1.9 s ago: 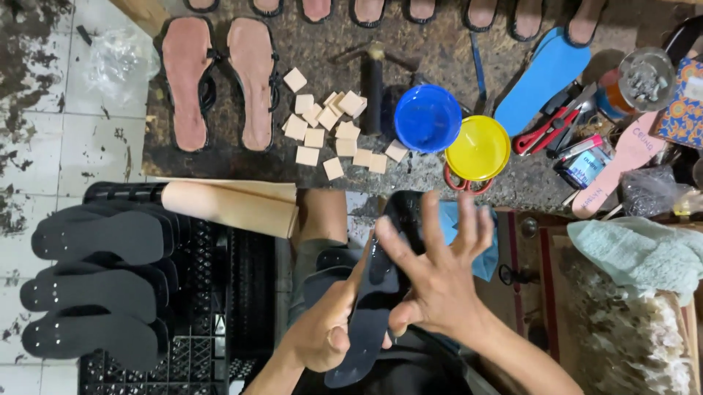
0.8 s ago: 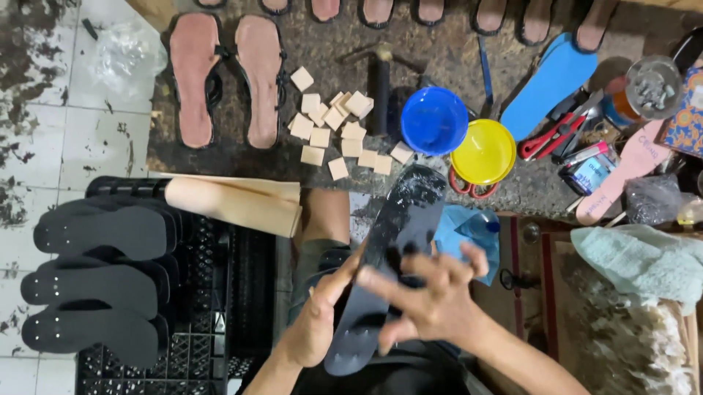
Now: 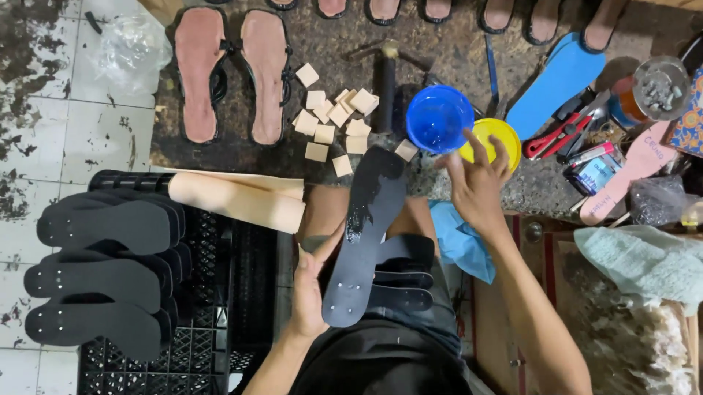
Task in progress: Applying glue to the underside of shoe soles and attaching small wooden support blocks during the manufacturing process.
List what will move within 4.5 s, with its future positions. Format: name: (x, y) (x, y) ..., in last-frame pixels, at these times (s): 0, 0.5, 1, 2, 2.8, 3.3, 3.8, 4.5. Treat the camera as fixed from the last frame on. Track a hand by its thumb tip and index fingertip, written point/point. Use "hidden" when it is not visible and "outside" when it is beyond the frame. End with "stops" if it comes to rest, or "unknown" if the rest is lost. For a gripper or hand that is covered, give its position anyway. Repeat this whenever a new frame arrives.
black shoe sole: (362, 237) (400, 246) (402, 236) (402, 224) (404, 240) (386, 255) (331, 290) (353, 316)
left hand: (302, 252)/(350, 221) (314, 294)/(380, 246) (312, 277)/(383, 233) (307, 255)/(386, 224) (309, 226)/(374, 241) (376, 305)/(373, 232) (319, 208)/(346, 203) (352, 244)/(374, 211)
right hand: (452, 156)/(433, 173) (388, 356)/(388, 254) (377, 351)/(370, 289) (390, 374)/(376, 269) (389, 367)/(354, 310) (410, 333)/(362, 284) (427, 144)/(440, 132) (375, 346)/(365, 267)

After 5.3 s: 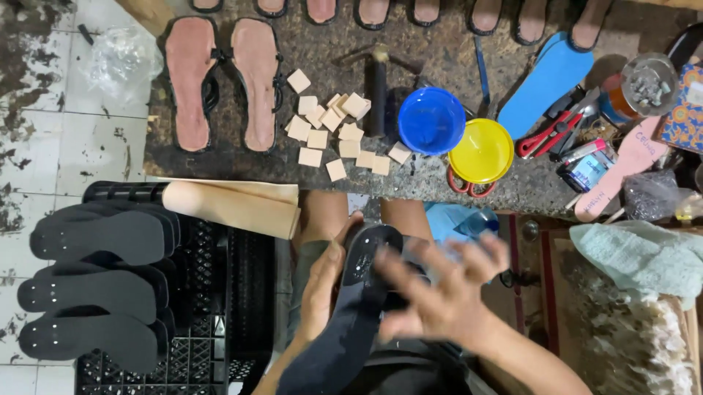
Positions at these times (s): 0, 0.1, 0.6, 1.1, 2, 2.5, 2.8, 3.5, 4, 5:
black shoe sole: (351, 309) (348, 310) (336, 297) (340, 283) (359, 297) (358, 286) (346, 292) hidden hidden hidden
left hand: (335, 246)/(359, 218) (335, 241)/(359, 211) (318, 243)/(316, 214) (346, 274)/(318, 231) (350, 241)/(358, 207) (340, 233)/(353, 204) (329, 237)/(331, 225) unknown
right hand: (381, 337)/(383, 251) (366, 333)/(370, 247) (383, 264)/(395, 229) (440, 155)/(445, 156) (377, 347)/(371, 265) (363, 379)/(349, 310) (353, 334)/(365, 254) (331, 182)/(343, 138) (351, 158)/(362, 116) (320, 182)/(308, 147)

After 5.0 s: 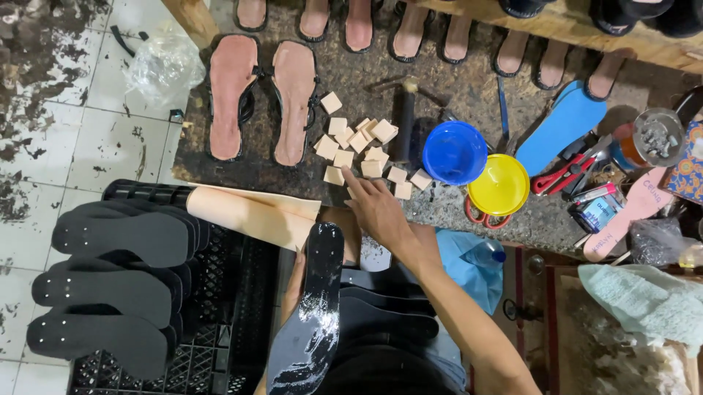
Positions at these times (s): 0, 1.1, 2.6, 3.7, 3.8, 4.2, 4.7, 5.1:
black shoe sole: hidden hidden (346, 256) (384, 311) (384, 312) (374, 299) (386, 304) (391, 326)
small square wooden block: hidden hidden (401, 214) (415, 260) (416, 258) (399, 240) (418, 244) (424, 267)
right hand: (349, 203)/(343, 169) (353, 209)/(345, 178) (408, 219)/(438, 177) (414, 253)/(427, 206) (414, 251)/(429, 205) (435, 175)/(456, 156) (488, 298)/(448, 239) (436, 308)/(429, 250)

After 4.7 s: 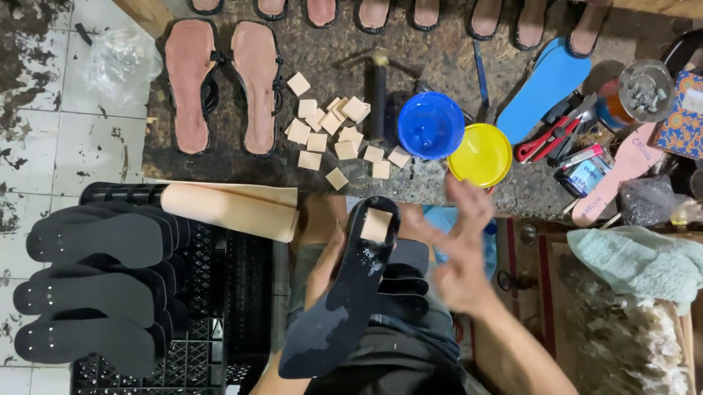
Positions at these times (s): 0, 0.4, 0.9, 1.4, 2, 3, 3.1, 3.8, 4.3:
black shoe sole: (347, 289) (347, 311) (340, 268) (342, 252) (359, 260) (353, 241) (354, 244) (361, 234) (356, 232)
small square wooden block: (376, 225) (378, 248) (348, 199) (352, 179) (374, 181) (359, 157) (359, 162) (364, 153) (356, 157)
left hand: (340, 262)/(343, 228) (344, 254)/(368, 225) (326, 238)/(361, 219) (327, 233)/(373, 211) (340, 247)/(364, 205) (333, 224)/(347, 181) (333, 225)/(350, 184) (341, 210)/(344, 173) (338, 201)/(388, 191)
right hand: (441, 274)/(402, 217) (389, 289)/(380, 230) (401, 156)/(424, 110) (448, 259)/(412, 222) (356, 374)/(350, 267) outside/(333, 317) outside/(335, 324) (341, 384)/(332, 294) (343, 388)/(322, 326)

